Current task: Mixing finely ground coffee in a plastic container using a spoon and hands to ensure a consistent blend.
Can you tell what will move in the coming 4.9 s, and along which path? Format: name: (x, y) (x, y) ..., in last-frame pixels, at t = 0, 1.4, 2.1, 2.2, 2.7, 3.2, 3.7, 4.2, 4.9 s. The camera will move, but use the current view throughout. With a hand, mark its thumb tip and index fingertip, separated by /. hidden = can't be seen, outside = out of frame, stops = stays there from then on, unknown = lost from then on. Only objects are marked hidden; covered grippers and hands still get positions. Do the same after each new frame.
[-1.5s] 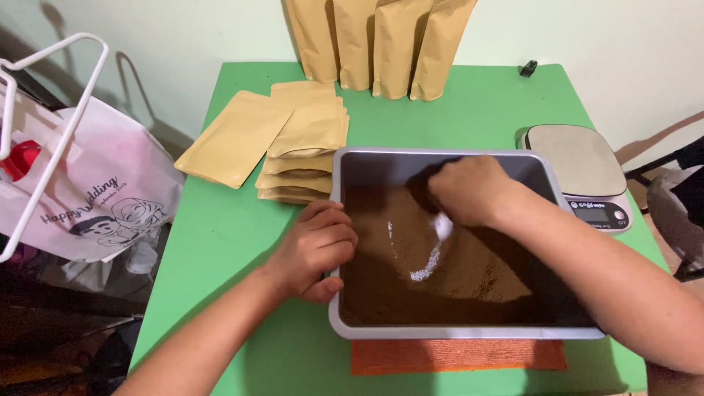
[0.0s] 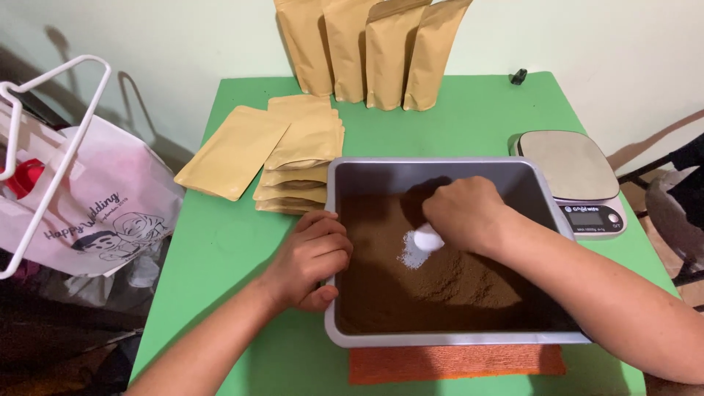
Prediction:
white plastic spoon: (429, 238) (400, 234) (437, 244) (418, 236) (438, 267) (437, 232) (441, 236) (415, 235) (421, 237)
right hand: (454, 217)/(454, 224) (415, 224)/(424, 230) (451, 216)/(456, 226) (437, 214)/(446, 222) (447, 237)/(451, 240) (452, 204)/(457, 210) (454, 210)/(456, 217) (432, 212)/(434, 226) (442, 216)/(443, 229)

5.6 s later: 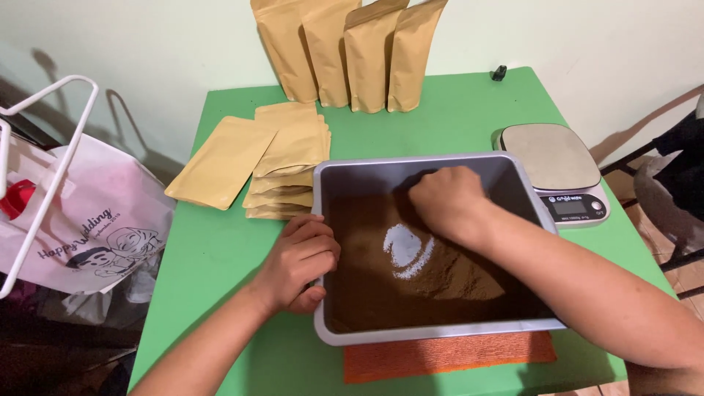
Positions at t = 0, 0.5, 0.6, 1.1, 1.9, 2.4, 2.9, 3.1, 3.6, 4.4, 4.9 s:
white plastic spoon: hidden hidden hidden (445, 254) (427, 230) (509, 238) (404, 293) (498, 263) hidden hidden (466, 233)
right hand: (435, 198)/(439, 207) (445, 227)/(459, 241) (460, 195)/(465, 205) (442, 238)/(446, 239) (456, 215)/(465, 219) (537, 225)/(535, 227) (407, 284)/(418, 293) (501, 248)/(508, 250) (364, 231)/(378, 234) (385, 199)/(396, 212) (475, 212)/(477, 218)

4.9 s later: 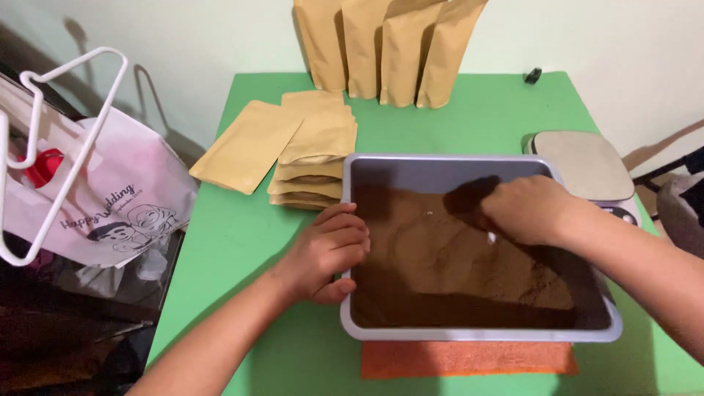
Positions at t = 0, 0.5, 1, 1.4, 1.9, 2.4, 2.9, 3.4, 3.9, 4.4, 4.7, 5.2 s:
white plastic spoon: (492, 235) (480, 229) (508, 281) (494, 284) (473, 288) (448, 293) (529, 257) (488, 233) (446, 208) (402, 181) (373, 203) (497, 291)
left hand: (359, 292)/(356, 266) (355, 289)/(353, 263) (350, 279)/(355, 260) (354, 289)/(355, 260) (352, 289)/(354, 265) (351, 287)/(354, 264) (351, 279)/(354, 259) (356, 289)/(355, 262) stops
right hand: (503, 214)/(504, 221) (479, 211)/(492, 212) (509, 279)/(500, 287) (425, 184)/(430, 189) (383, 223)/(391, 230) (456, 283)/(474, 291) (558, 224)/(558, 240) (479, 183)/(483, 188) (373, 196)/(379, 201) (431, 164)/(433, 183) (394, 190)/(399, 208) (518, 279)/(526, 295)

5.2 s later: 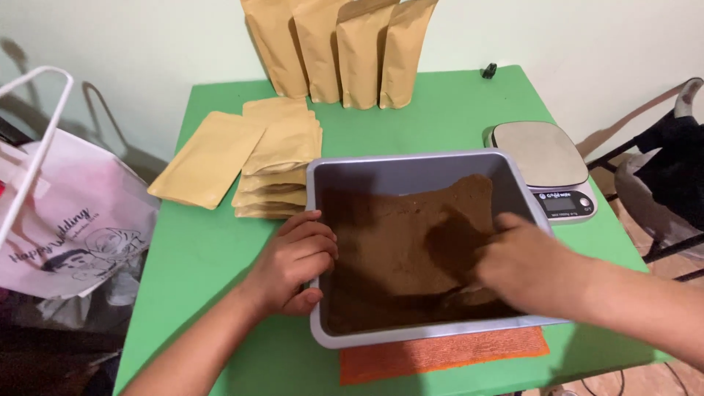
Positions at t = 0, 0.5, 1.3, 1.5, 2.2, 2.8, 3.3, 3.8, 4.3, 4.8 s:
white plastic spoon: (471, 288) (457, 199) (404, 256) (388, 273) (431, 210) (412, 211) (395, 213) (413, 225) (418, 242) (422, 229)
right hand: (489, 276)/(498, 290) (476, 185)/(471, 190) (391, 197)/(395, 210) (395, 256)/(409, 262) (437, 193)/(431, 192) (404, 204)/(403, 207) (418, 203)/(424, 204) (425, 208)/(426, 212) (429, 213)/(433, 223) (439, 201)/(443, 212)

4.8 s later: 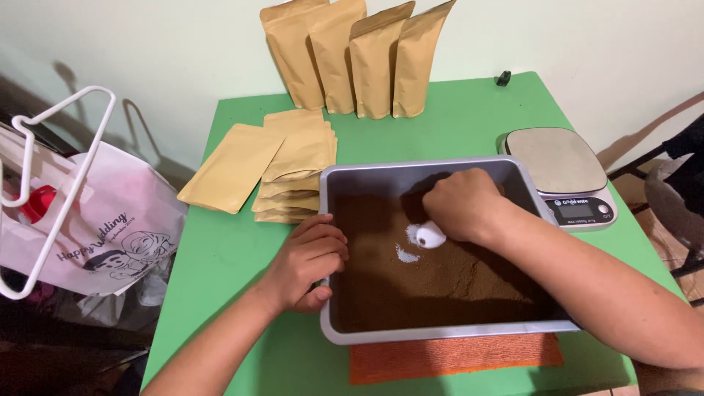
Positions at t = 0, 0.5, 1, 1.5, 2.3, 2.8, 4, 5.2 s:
white plastic spoon: (431, 233) (437, 242) (390, 242) (494, 213) (486, 234) (406, 236) (438, 203) (482, 218)
right hand: (448, 206)/(453, 217) (448, 209)/(453, 219) (401, 227)/(405, 239) (514, 194)/(510, 203) (485, 210)/(493, 220) (398, 224)/(405, 227) (463, 190)/(469, 202) (499, 191)/(507, 203)

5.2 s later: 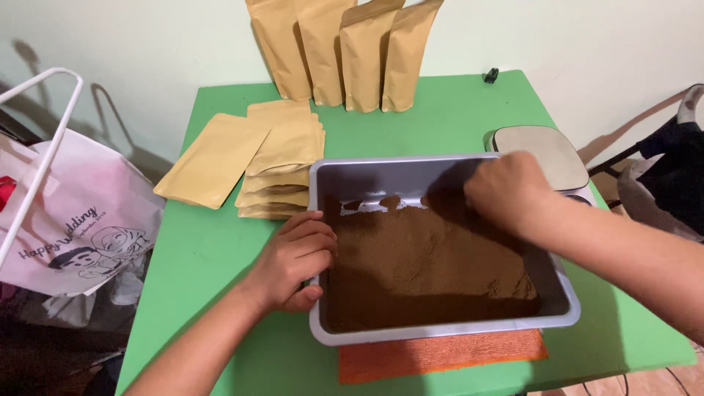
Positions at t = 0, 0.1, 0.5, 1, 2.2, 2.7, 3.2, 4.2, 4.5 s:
white plastic spoon: (472, 215) (475, 217) (480, 208) (450, 196) (481, 220) (489, 234) (497, 235) (479, 269) hidden
right hand: (489, 189)/(496, 201) (493, 206)/(505, 216) (498, 190)/(501, 201) (478, 196)/(480, 205) (498, 216)/(517, 226) (500, 219)/(513, 230) (528, 219)/(530, 230) (512, 258)/(505, 252) (497, 212)/(505, 216)

